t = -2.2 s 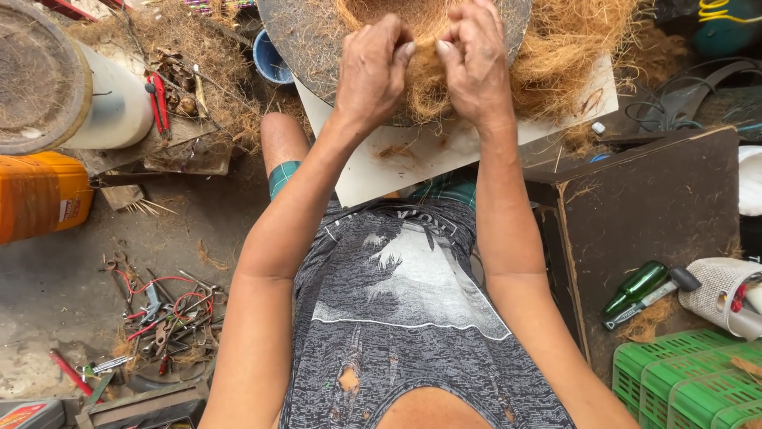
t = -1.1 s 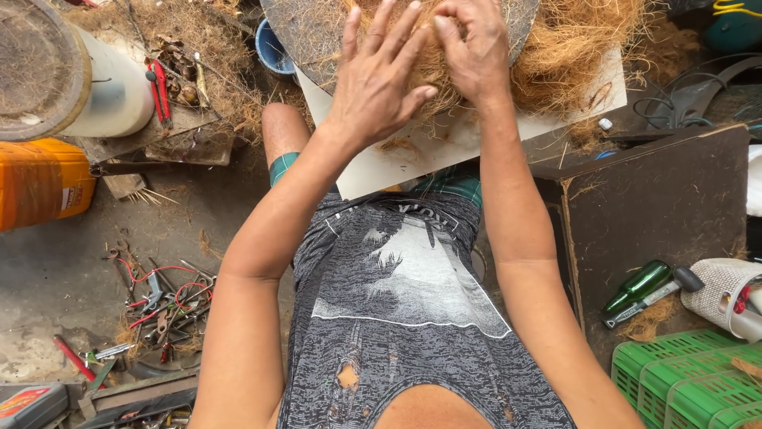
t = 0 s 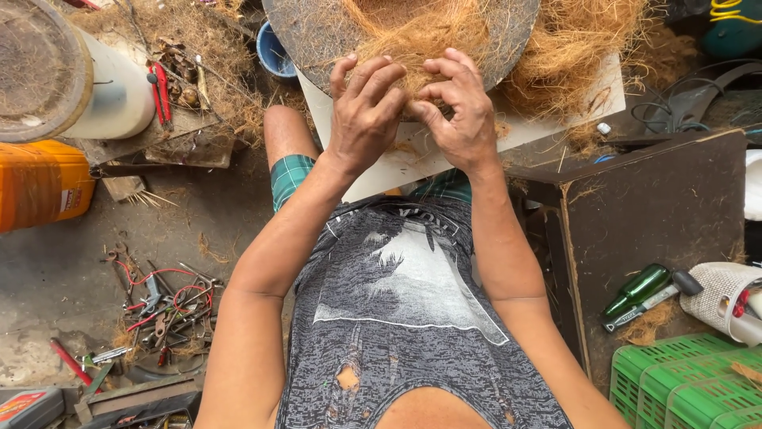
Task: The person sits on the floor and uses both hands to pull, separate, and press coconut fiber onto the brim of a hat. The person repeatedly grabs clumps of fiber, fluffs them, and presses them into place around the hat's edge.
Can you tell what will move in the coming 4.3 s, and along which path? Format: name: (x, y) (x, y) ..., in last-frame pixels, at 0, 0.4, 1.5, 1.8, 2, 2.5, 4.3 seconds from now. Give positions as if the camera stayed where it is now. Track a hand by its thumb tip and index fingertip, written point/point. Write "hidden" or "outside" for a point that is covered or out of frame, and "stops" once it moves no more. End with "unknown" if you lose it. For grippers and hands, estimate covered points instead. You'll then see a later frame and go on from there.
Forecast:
flattened clump of coconut fiber: (414, 54) (410, 51) (402, 57) (414, 51) (424, 50) (435, 51) (445, 58)
left hand: (404, 84)/(403, 91) (391, 86)/(394, 99) (372, 74)/(360, 56) (395, 69)/(412, 35) (418, 71)/(414, 28) (433, 67)/(437, 27) (425, 68)/(435, 42)
right hand: (410, 102)/(418, 100) (417, 88)/(418, 100) (420, 88)/(422, 94) (412, 88)/(412, 86) (437, 79)/(433, 75) (461, 18)/(452, 17) unknown

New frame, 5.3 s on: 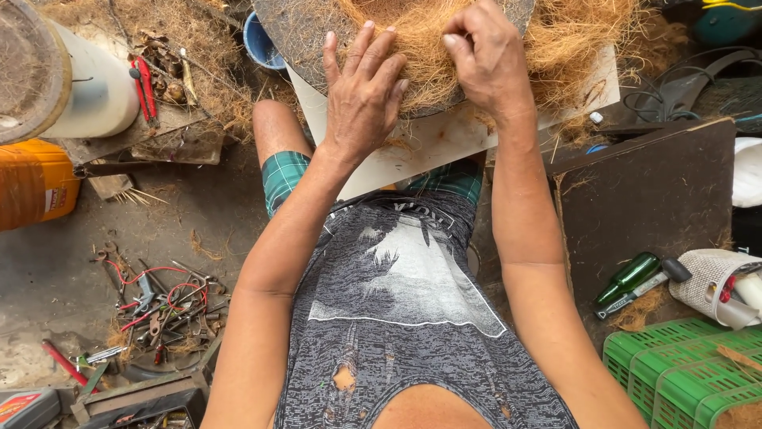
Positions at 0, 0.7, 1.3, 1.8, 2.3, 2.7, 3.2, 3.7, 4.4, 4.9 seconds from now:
flattened clump of coconut fiber: (423, 57) (428, 56) (425, 60) (411, 65) (399, 62) (396, 63) (412, 63) stops
left hand: (404, 77)/(401, 61) (403, 78)/(400, 62) (441, 77)/(443, 44) (452, 100)/(451, 45) (459, 58)/(454, 48) (464, 36)/(461, 43) (402, 4)/(407, 2) (185, 9)/(182, 18) (332, 46)/(320, 17) (370, 48)/(357, 45)
right hand: (452, 31)/(451, 40) (498, 22)/(497, 19) (577, 16)/(572, 12) (541, 17)/outside (496, 29)/(496, 28) (484, 35)/(499, 27) (498, 36)/(505, 34) (527, 12)/(523, 14) outside (593, 39)/(590, 22)

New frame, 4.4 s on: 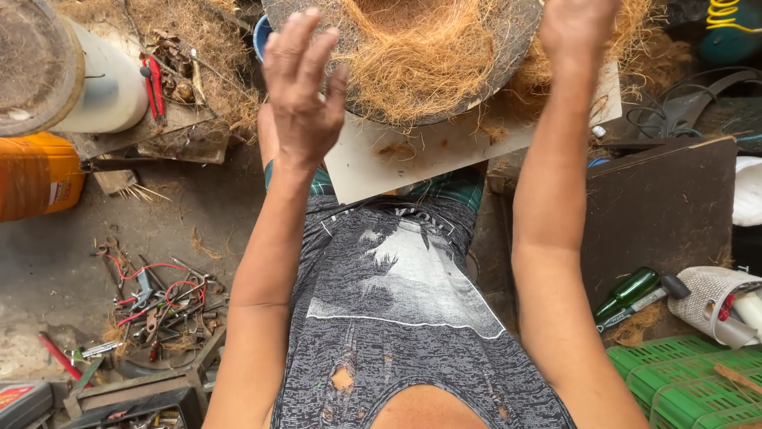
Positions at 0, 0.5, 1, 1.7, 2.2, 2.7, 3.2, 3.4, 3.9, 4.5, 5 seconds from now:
flattened clump of coconut fiber: (414, 72) (414, 72) (400, 78) (392, 76) (387, 80) (385, 82) (388, 72) (385, 72) (402, 76) (423, 67) (450, 74)
left hand: (341, 58)/(330, 31) (378, 61)/(364, 58) (376, 45)/(357, 59) (362, 72)/(366, 16) (362, 55)/(352, 4) (353, 61)/(346, 12) (364, 55)/(345, 13) (353, 53)/outside (383, 59)/(395, 28) (430, 96)/(420, 30) (463, 134)/(462, 73)
right hand: outside/(583, 3) (594, 61)/(591, 44) (423, 39)/(430, 52) (409, 38)/(407, 48) (377, 47)/(379, 51) (374, 48)/(376, 42) (388, 20)/(386, 31) (403, 3)/(400, 18) (413, 39)/(412, 36) (423, 88)/(437, 34) (642, 84)/(651, 67)

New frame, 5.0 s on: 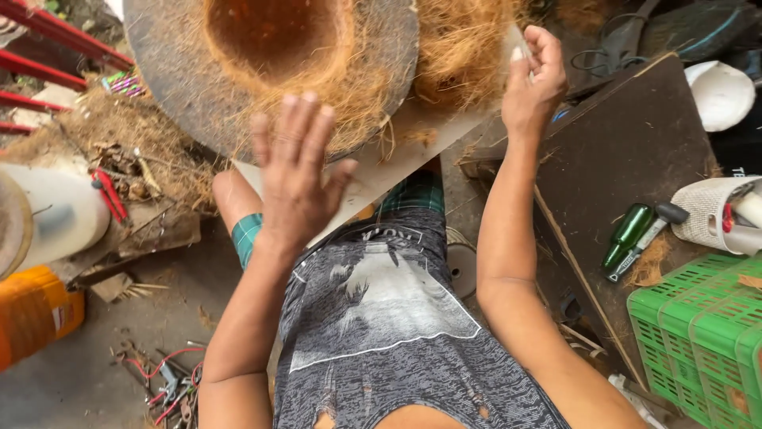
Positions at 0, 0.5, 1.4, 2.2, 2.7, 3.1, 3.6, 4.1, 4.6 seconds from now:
small tuft of coconut fiber: hidden hidden (515, 68) (577, 104) (577, 139) (422, 139) (340, 157) (332, 157) (327, 145)
large pile of loose coconut fiber: (462, 48) (468, 26) (493, 20) (479, 4) (462, 18) stops
left hand: (358, 159)/(328, 108) (447, 101)/(465, 53) (450, 38)/(465, 24) outside unknown
right hand: (521, 52)/(521, 34) (476, 50)/(462, 46) (509, 82)/(532, 50) (589, 111)/(590, 103) (596, 145)/(588, 136) (446, 142)/(446, 130) (337, 150)/(343, 133) (338, 151)/(337, 139) (329, 146)/(324, 123)

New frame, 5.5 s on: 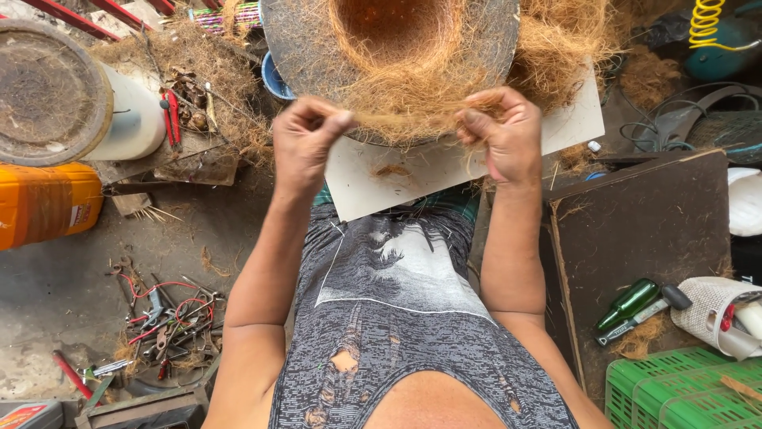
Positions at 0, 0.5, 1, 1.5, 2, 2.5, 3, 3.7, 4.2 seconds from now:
flattened clump of coconut fiber: (407, 91) (407, 91) (407, 91) (407, 91) (407, 91) (407, 91) (407, 91) (345, 77) (340, 74)
small tuft of coconut fiber: (411, 122) (435, 122) (548, 102) (568, 95) (445, 82) (463, 71) (470, 66) (440, 71) (429, 85)
left hand: (354, 111)/(338, 115) (399, 132)/(391, 93) (393, 177)/(391, 179) (381, 184)/(375, 174) (445, 148)/(434, 107) (464, 128)/(460, 70) (459, 139)/(468, 82) (442, 95)/(437, 51) (430, 115)/(413, 57)
right hand: (463, 111)/(469, 102) (453, 112)/(463, 101) (528, 101)/(541, 90) (577, 86)/(574, 65) (469, 68)/(467, 61) (483, 36)/(488, 29) (495, 26)/(495, 22) (455, 83)/(451, 83) (440, 90)/(446, 58)

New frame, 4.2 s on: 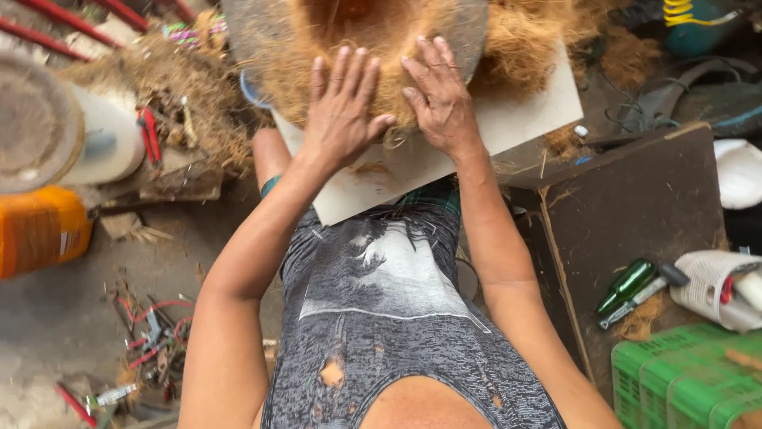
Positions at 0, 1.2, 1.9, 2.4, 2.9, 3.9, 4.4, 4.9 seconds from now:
round gray hat mold lined with fiber: (355, 21) (352, 5) stops
large pile of loose coconut fiber: (524, 42) (531, 59) (547, 51) (552, 54) (528, 19) (523, 40) stops
fluffy clump of coconut fiber: hidden (551, 36) outside outside (499, 16) (401, 62) (395, 47) (396, 71)
left hand: (396, 113)/(374, 57) (510, 41)/(526, 45) outside outside outside (390, 82)/(360, 27) (389, 73)/(357, 35) (387, 85)/(358, 47)
right hand: (405, 88)/(406, 55) (515, 77)/(555, 51) (556, 74)/(582, 48) (503, 73)/(497, 43) (492, 63)/(500, 44) (435, 67)/(436, 81) (427, 66)/(425, 77) (413, 78)/(418, 61)

